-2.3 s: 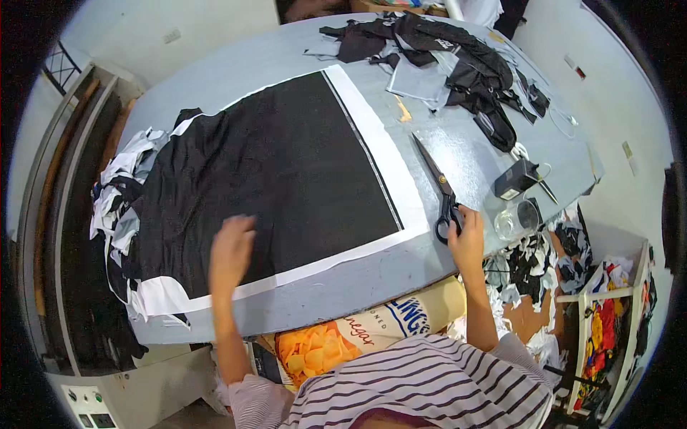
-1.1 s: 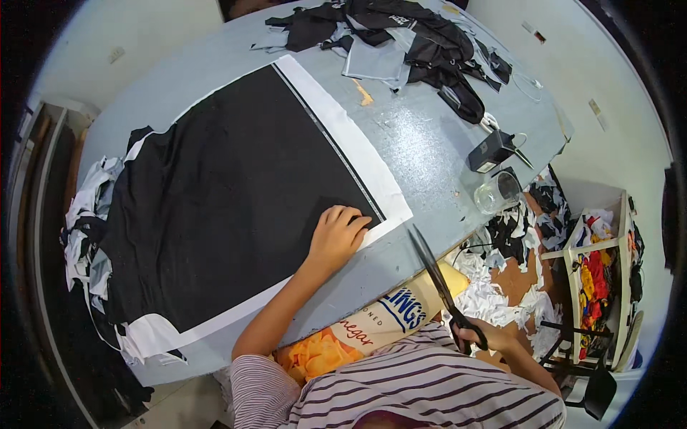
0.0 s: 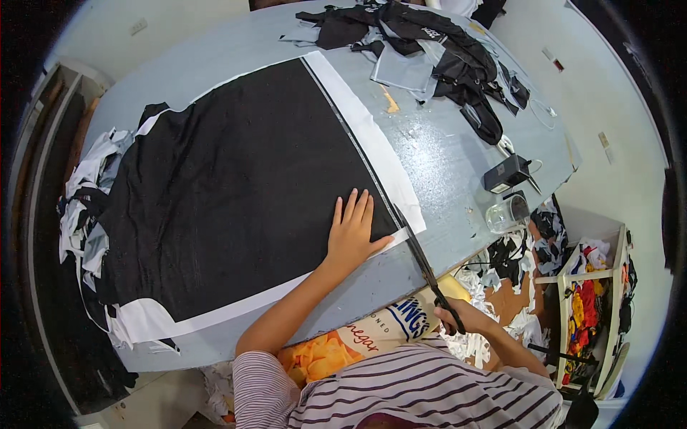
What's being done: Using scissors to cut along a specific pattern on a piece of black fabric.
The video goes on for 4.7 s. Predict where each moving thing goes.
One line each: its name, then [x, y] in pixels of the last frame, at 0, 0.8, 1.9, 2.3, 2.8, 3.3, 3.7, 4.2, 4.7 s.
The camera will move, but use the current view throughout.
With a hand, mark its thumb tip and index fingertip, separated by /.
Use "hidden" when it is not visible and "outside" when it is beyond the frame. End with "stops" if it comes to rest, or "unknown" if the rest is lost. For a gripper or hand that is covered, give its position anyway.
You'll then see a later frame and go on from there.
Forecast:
large black scissors: [429, 277] [426, 264] [414, 238] [408, 223] [399, 206] [391, 192] [386, 179] [384, 173] [376, 163]
right hand: [432, 311]/[438, 318] [430, 301]/[438, 311] [418, 269]/[430, 286] [411, 252]/[425, 275] [403, 234]/[419, 263] [397, 214]/[413, 246] [390, 198]/[409, 231] [391, 189]/[411, 223] [379, 173]/[401, 209]

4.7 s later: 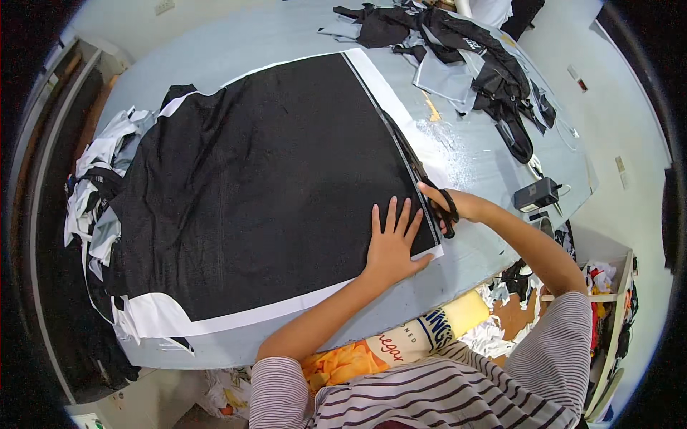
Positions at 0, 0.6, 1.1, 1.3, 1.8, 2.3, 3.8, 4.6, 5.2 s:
large black scissors: [419, 172] [411, 158] [405, 144] [401, 133] [429, 174] [443, 205] [422, 224] [423, 220] [432, 212]
black fabric panel with white edges: [273, 182] [273, 182] [273, 182] [273, 182] [265, 189] [262, 193] [310, 165] [310, 165] [265, 201]
right hand: [422, 183]/[437, 220] [411, 170]/[431, 200] [403, 154]/[424, 182] [400, 141]/[417, 170] [438, 187]/[446, 213] [447, 227]/[453, 240] [424, 250]/[427, 250] [424, 250]/[440, 254] [436, 237]/[448, 246]

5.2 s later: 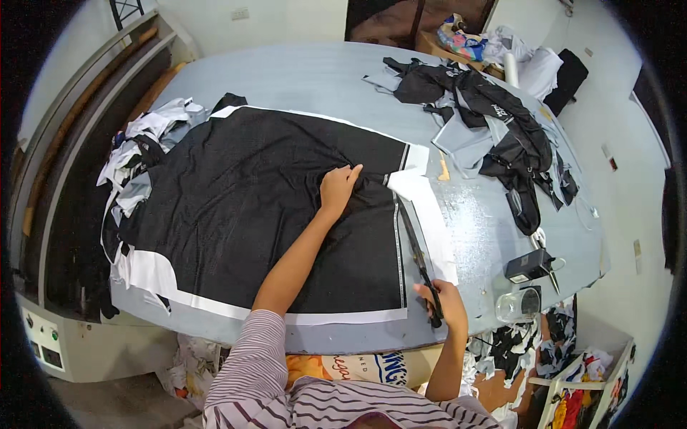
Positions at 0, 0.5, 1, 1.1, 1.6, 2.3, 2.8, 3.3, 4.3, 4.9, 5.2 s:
large black scissors: [421, 263] [447, 292] [443, 296] [443, 295] [408, 280] [430, 339] [418, 305] [403, 294] [382, 238] [379, 222] [378, 216]
black fabric panel with white edges: [277, 212] [277, 222] [259, 221] [266, 218] [263, 221] [260, 228] [265, 230] [267, 230] [250, 229] stops
white fabric strip: [427, 209] [427, 209] [427, 209] [427, 209] [427, 209] [403, 217] [375, 210] stops
left hand: [362, 168]/[354, 179] [376, 345]/[393, 319] [289, 141]/[271, 131] [275, 140]/[257, 131] [365, 244]/[363, 209] [410, 219]/[419, 207] [359, 216]/[355, 196] [358, 225]/[352, 198] [362, 225]/[354, 197] stops
right hand: [417, 286]/[429, 299] [436, 322]/[438, 329] [433, 326]/[436, 333] [434, 325]/[436, 332] [418, 300]/[417, 312] [433, 366]/[437, 377] [421, 334]/[423, 345] [402, 328]/[413, 337] [377, 256]/[388, 278] [372, 241]/[384, 264] [372, 230]/[379, 258]

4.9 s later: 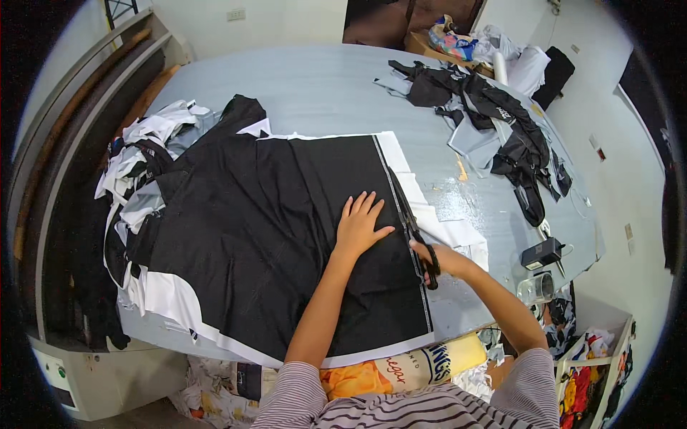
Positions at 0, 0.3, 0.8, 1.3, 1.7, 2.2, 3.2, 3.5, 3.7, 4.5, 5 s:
large black scissors: [411, 223] [409, 217] [407, 208] [405, 202] [402, 190] [398, 181] [408, 190] [404, 179] [403, 176] [407, 184] [459, 299]
right hand: [410, 241]/[415, 263] [408, 231]/[411, 258] [405, 219]/[410, 250] [400, 210]/[410, 239] [396, 197]/[411, 225] [392, 186]/[403, 213] [405, 197]/[418, 222] [401, 185]/[410, 210] [397, 181]/[407, 206] [399, 193]/[406, 209] [454, 322]/[450, 341]

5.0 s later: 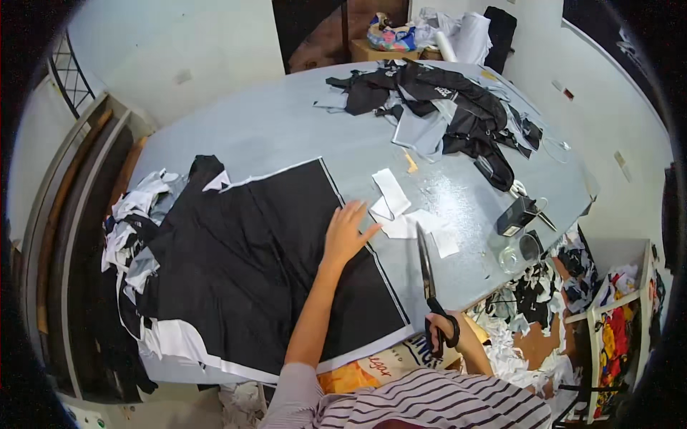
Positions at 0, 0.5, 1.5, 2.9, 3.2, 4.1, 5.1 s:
large black scissors: [429, 290] [470, 269] [444, 227] [444, 227] [444, 227] [444, 227] [457, 240]
black fabric panel with white edges: [263, 266] [263, 266] [269, 276] [274, 171] [258, 20] [276, 165] [297, 224]
white fabric strip: [406, 219] [413, 280] hidden hidden hidden hidden hidden
left hand: [378, 228]/[363, 206] [407, 262]/[411, 261] [403, 319]/[390, 292] [112, 117]/[108, 123] unknown
right hand: [431, 313]/[434, 332] [470, 284]/[471, 297] [420, 203]/[419, 181] [385, 32]/[373, 26] outside [374, 181]/[374, 177] [467, 277]/[475, 264]

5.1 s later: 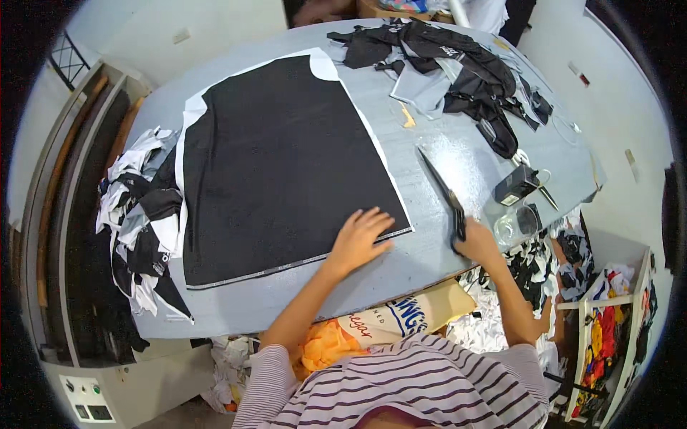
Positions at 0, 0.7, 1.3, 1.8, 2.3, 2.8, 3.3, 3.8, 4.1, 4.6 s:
large black scissors: [451, 201] [438, 291] [435, 282] [432, 273] [432, 271] [428, 266] [424, 262] [423, 254] [420, 245] [414, 237]
left hand: [387, 241]/[388, 222] [399, 230]/[399, 212] [402, 234]/[394, 206] [396, 232]/[388, 199] [398, 233]/[386, 197] stops
right hand: [459, 241]/[468, 228] [444, 330]/[445, 337] [433, 320]/[442, 324] [432, 309]/[443, 318] [432, 308]/[444, 318] [428, 301]/[441, 313] [426, 292]/[437, 310] [424, 284]/[438, 305] [420, 276]/[436, 296] [413, 264]/[431, 285]

